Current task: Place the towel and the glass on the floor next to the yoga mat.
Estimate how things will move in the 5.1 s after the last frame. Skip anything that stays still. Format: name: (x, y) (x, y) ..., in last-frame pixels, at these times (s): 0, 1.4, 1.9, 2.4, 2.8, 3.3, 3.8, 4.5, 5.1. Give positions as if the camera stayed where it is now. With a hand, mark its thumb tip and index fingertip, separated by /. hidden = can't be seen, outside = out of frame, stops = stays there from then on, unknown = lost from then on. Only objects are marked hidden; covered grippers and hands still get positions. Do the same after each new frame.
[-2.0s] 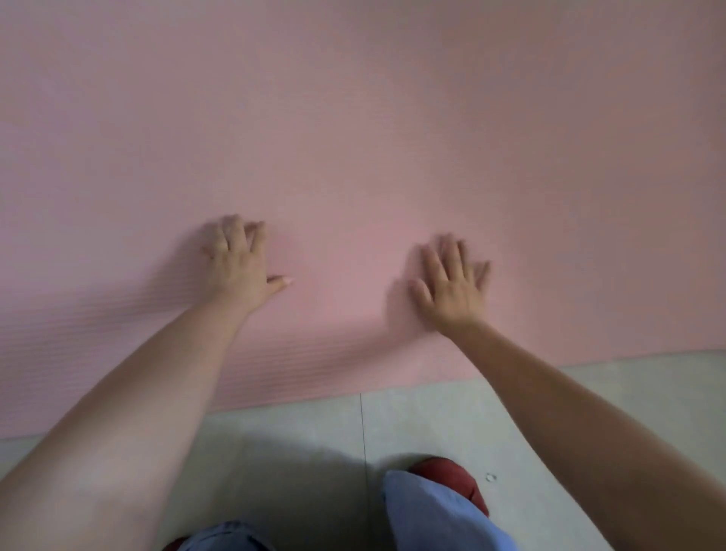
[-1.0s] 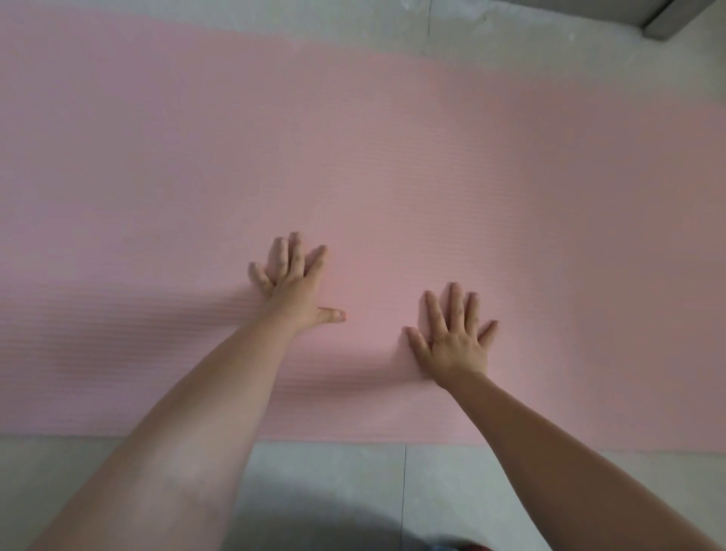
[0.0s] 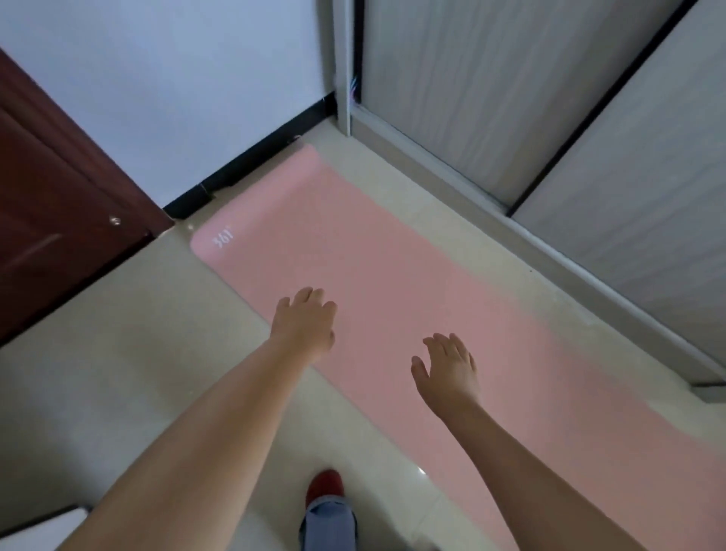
folded pink towel with striped edge: hidden hidden outside outside outside outside outside (487, 498) outside

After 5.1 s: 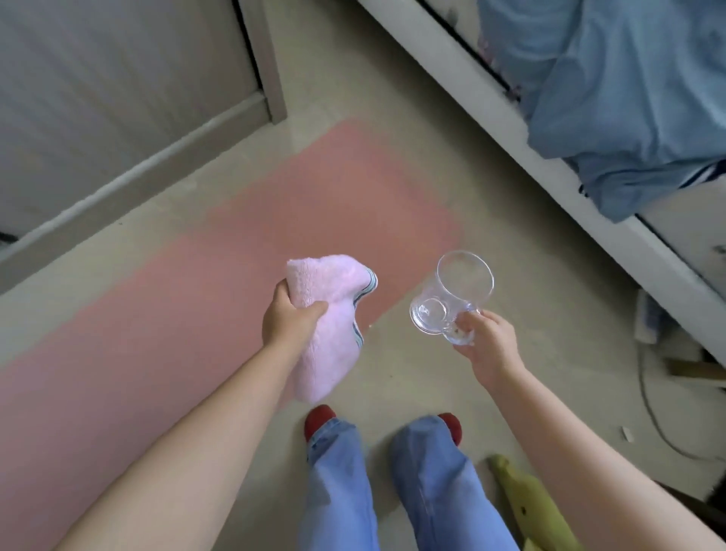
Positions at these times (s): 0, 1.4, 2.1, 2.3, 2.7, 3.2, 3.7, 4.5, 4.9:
folded pink towel with striped edge: (330, 322) (463, 294) stops
clear glass mug: (453, 294) (520, 328) (510, 328) (512, 331) stops
left hand: (321, 301)/(303, 283) (452, 300)/(445, 300) (458, 313)/(464, 297) (458, 313)/(463, 297) (458, 313)/(463, 296) (440, 301)/(448, 285) (415, 305)/(425, 289) (396, 304)/(400, 284) (364, 328)/(363, 295)
right hand: (458, 323)/(465, 323) (514, 336)/(519, 346) (505, 334)/(507, 345) (506, 336)/(506, 343) (504, 339)/(508, 337) (481, 351)/(497, 353) (501, 340)/(499, 348) (441, 326)/(442, 322) (404, 298)/(390, 280)

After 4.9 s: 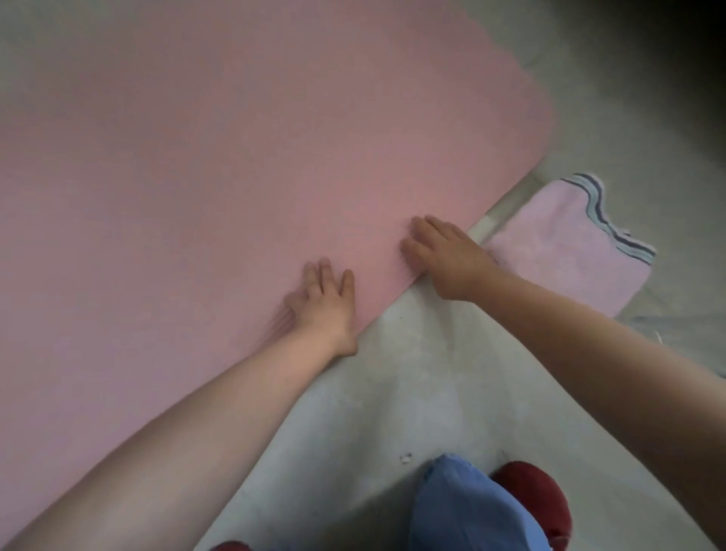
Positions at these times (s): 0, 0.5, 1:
left hand: (347, 341)/(344, 266) (330, 353)/(335, 271) (321, 348)/(335, 272)
right hand: (436, 269)/(403, 231) (384, 297)/(377, 246) (376, 298)/(376, 248)

